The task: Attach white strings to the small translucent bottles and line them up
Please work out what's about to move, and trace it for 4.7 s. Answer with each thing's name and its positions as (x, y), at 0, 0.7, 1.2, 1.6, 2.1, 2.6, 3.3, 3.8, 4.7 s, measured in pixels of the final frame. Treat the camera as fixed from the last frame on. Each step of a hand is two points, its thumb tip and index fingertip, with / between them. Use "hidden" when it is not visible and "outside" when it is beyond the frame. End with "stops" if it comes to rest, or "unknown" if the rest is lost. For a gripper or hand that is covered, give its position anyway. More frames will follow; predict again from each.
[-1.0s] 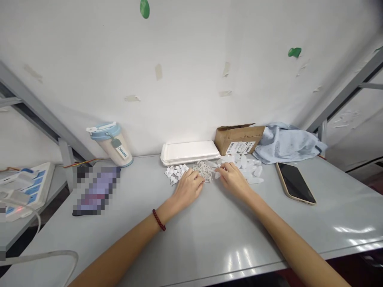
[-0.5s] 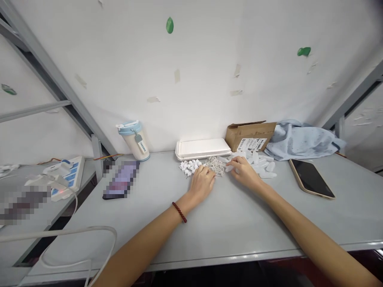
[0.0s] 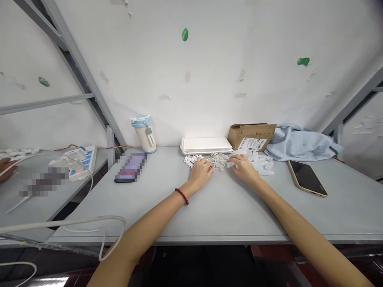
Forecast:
small translucent bottle: hidden hidden hidden hidden hidden hidden (228, 160) (231, 160) (218, 168)
right hand: (235, 166)/(226, 162) (232, 167)/(225, 163) (237, 167)/(226, 163) (237, 167)/(226, 163) (235, 167)/(224, 165) (232, 166)/(225, 166) (232, 162)/(226, 158) (228, 161)/(227, 156) (217, 174)/(216, 165)

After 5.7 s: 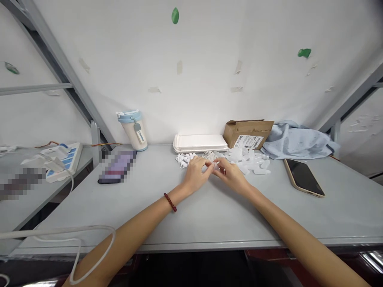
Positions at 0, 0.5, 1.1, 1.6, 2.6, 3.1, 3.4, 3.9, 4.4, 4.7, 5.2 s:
small translucent bottle: (214, 167) (214, 167) (215, 167) (213, 167) (212, 172) (202, 179) (184, 175) (180, 180) stops
left hand: (212, 165)/(213, 168) (213, 165)/(213, 167) (212, 166)/(215, 165) (211, 164)/(214, 165) (218, 182)/(215, 167) (205, 189)/(201, 177) (187, 184)/(183, 173) (183, 190)/(180, 177) (183, 191)/(182, 174) (183, 194)/(183, 175) (181, 196)/(183, 178)
right hand: (213, 169)/(213, 164) (212, 170)/(213, 165) (212, 170)/(212, 166) (212, 171)/(209, 164) (211, 169)/(210, 167) (211, 177)/(208, 176) (217, 168)/(215, 170) (218, 166)/(218, 169) stops

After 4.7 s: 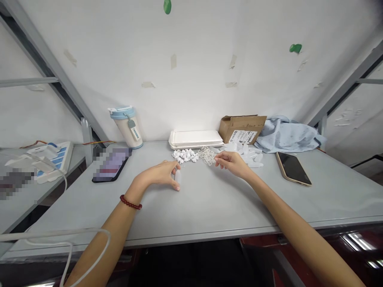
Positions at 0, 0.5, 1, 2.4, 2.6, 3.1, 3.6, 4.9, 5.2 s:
small translucent bottle: hidden hidden hidden (222, 157) (220, 155) (205, 161) (202, 164) stops
white string: hidden hidden hidden hidden (206, 144) (199, 157) (199, 161) (201, 158) hidden
left hand: (180, 188)/(180, 171) (179, 191)/(180, 173) (186, 170)/(179, 169) (207, 156)/(208, 159) (205, 144)/(206, 146) (198, 158)/(198, 161) (199, 162)/(202, 162) (199, 162)/(203, 158) (208, 173)/(207, 159)
right hand: (216, 158)/(216, 162) (216, 159)/(216, 162) (221, 158)/(218, 160) (225, 161)/(225, 157) (223, 159)/(222, 155) (208, 165)/(208, 158) (205, 169)/(202, 159) (208, 164)/(205, 159) (206, 165)/(204, 161)

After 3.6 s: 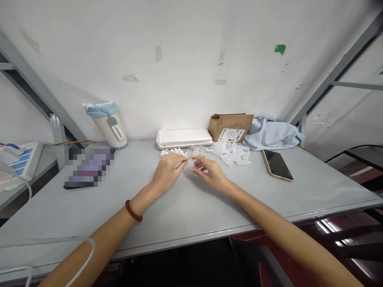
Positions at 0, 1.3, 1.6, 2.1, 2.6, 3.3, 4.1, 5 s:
small translucent bottle: (191, 163) (192, 163) (192, 166) (193, 167) (175, 174) (172, 178) stops
left hand: (188, 161)/(191, 161) (188, 162)/(192, 157) (197, 173)/(196, 158) (195, 173)/(194, 162) (178, 183)/(178, 168) (175, 187)/(176, 173) (173, 187)/(176, 172) (176, 185)/(176, 173)
right hand: (194, 169)/(191, 158) (197, 164)/(194, 158) (195, 165)/(193, 160) (194, 165)/(197, 164) (199, 161)/(200, 158) stops

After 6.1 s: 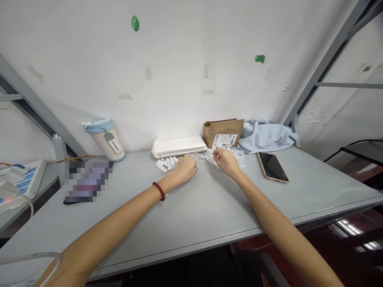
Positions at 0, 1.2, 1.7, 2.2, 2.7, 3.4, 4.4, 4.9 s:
small translucent bottle: (211, 153) (208, 156) (185, 171) (184, 175) (185, 174) (186, 171) (192, 164) (195, 161)
white string: hidden (169, 164) (176, 168) (179, 170) (181, 170) (182, 169) hidden hidden
left hand: (194, 166)/(194, 170) (170, 164)/(170, 166) (175, 169)/(176, 170) (179, 172)/(181, 173) (178, 175)/(185, 170) (180, 176)/(186, 173) (176, 166)/(181, 167) (184, 169)/(186, 174)
right hand: (216, 157)/(212, 156) (211, 159)/(211, 155) (187, 176)/(186, 168) (186, 180)/(182, 168) (186, 179)/(183, 168) (189, 174)/(185, 166) (193, 167)/(191, 160) (196, 164)/(194, 156)

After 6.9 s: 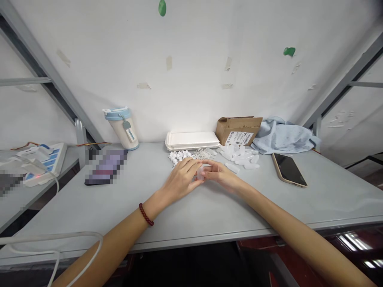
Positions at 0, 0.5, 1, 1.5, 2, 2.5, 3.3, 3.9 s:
small translucent bottle: (201, 171) (200, 172) (198, 172) (192, 176) (186, 180) (185, 179) stops
left hand: (203, 179)/(205, 167) (203, 180)/(203, 166) (201, 180)/(201, 166) (195, 183)/(195, 172) (188, 186)/(190, 176) stops
right hand: (202, 174)/(195, 163) (201, 174)/(194, 168) (201, 172)/(198, 165) (198, 177)/(194, 172) (197, 181)/(192, 176) (197, 184)/(190, 176) (196, 187)/(188, 178) (196, 187)/(189, 179)

